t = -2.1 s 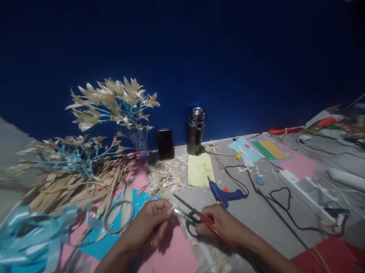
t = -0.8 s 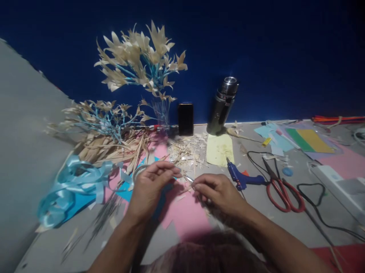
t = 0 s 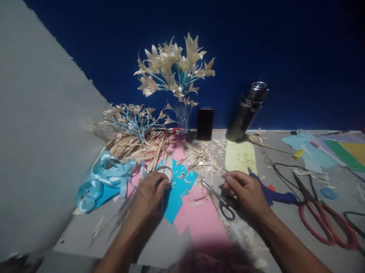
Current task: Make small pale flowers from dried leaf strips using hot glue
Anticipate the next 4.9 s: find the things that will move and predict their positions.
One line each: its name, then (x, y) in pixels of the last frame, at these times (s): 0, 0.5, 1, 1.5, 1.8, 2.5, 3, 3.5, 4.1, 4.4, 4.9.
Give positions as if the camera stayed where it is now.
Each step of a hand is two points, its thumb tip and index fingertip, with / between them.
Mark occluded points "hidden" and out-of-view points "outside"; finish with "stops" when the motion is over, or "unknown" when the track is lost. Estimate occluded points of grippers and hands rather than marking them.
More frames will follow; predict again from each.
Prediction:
thin wire stem: (220, 175) (221, 173) (220, 172) (221, 171) (221, 171) (222, 169) (222, 168) (224, 168) (224, 174) (228, 172) (229, 169)
small pale leaf flower: hidden hidden hidden hidden hidden hidden (200, 157) (212, 163) (222, 173) (223, 171) (211, 170)
left hand: (167, 179)/(168, 183) (176, 162)/(176, 166) (192, 165)/(189, 169) (187, 161)/(187, 168) (184, 158)/(186, 157) (202, 152)/(207, 150) (204, 151)/(204, 151) (214, 160)/(209, 160) (226, 171)/(219, 172) (229, 179)/(222, 164) (209, 167)/(210, 172)
right hand: (225, 175)/(223, 180) (226, 174)/(222, 179) (226, 173)/(223, 178) (227, 173)/(224, 178) (227, 172)/(225, 177) (228, 171)/(226, 176) (229, 171)/(226, 175) (231, 168)/(228, 172) (227, 174)/(227, 177) (230, 170)/(229, 176) (243, 174)/(244, 178)

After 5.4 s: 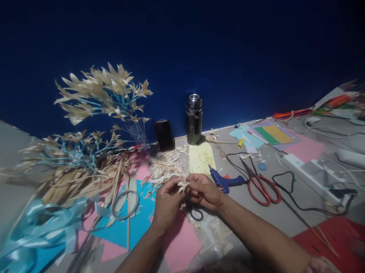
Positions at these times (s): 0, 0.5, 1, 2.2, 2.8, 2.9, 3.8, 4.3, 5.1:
thin wire stem: (188, 182) (182, 182) (169, 193) hidden hidden hidden hidden hidden hidden
small pale leaf flower: (183, 185) (176, 181) (159, 175) stops
left hand: (189, 187)/(185, 183) (178, 184)/(174, 187) (163, 175)/(161, 176) (161, 175)/(161, 177) stops
right hand: (190, 183)/(191, 186) (189, 172)/(184, 184) (180, 195)/(172, 200) (181, 192)/(174, 197) stops

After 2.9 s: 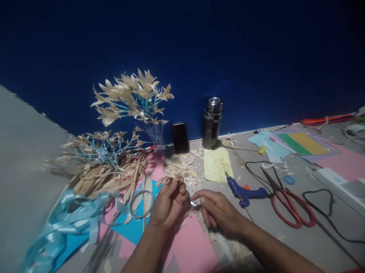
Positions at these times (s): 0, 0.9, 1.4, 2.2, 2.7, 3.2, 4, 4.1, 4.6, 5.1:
small pale leaf flower: (176, 177) (176, 178) (176, 178) (176, 179) (177, 179) (186, 185) (192, 186) (192, 186) (185, 184) (186, 185)
left hand: (179, 178)/(176, 180) (179, 179)/(177, 181) (180, 179)/(177, 181) (180, 180)/(178, 182) (182, 180)/(178, 184) (188, 183)/(187, 184) (196, 189)/(195, 188) (194, 187)/(194, 189) stops

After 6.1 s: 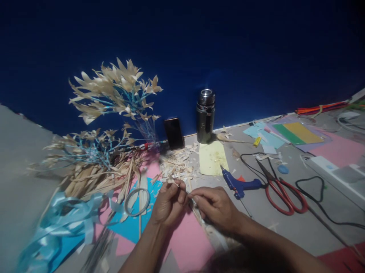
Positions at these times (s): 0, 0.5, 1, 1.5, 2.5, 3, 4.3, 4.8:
small pale leaf flower: (173, 181) (174, 182) (174, 182) (176, 183) (187, 185) (180, 183) (180, 188) (192, 191)
left hand: (178, 185)/(178, 184) (180, 185)/(182, 185) (180, 184)/(179, 185) (183, 183)/(184, 186) (186, 185)/(185, 181) (182, 181)/(185, 182) (187, 185)/(191, 186) (191, 188)/(189, 181)
right hand: (195, 198)/(188, 206) (194, 198)/(189, 207) (195, 198)/(189, 206) (194, 198)/(189, 206) (194, 190)/(190, 198) (191, 195)/(188, 201) (193, 197)/(192, 207) (197, 190)/(192, 193)

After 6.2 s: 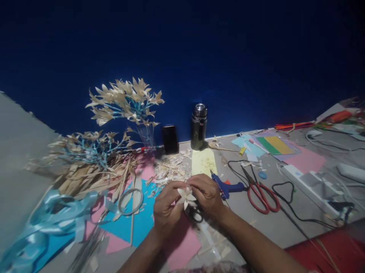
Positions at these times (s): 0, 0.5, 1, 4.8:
small pale leaf flower: (186, 196) (184, 189) (187, 193) (186, 177)

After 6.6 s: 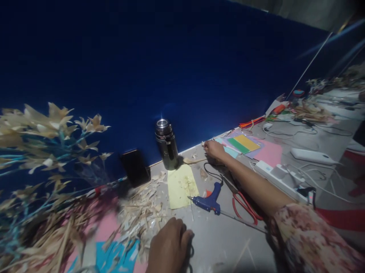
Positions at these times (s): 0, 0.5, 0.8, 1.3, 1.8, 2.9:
small pale leaf petal piece: hidden (194, 151) (178, 206) (170, 231) (155, 237) (139, 248)
right hand: (202, 150)/(203, 147) (194, 152)/(194, 152) (183, 202)/(184, 203) (176, 221)/(175, 224) (192, 217)/(199, 217) (190, 240)/(191, 248)

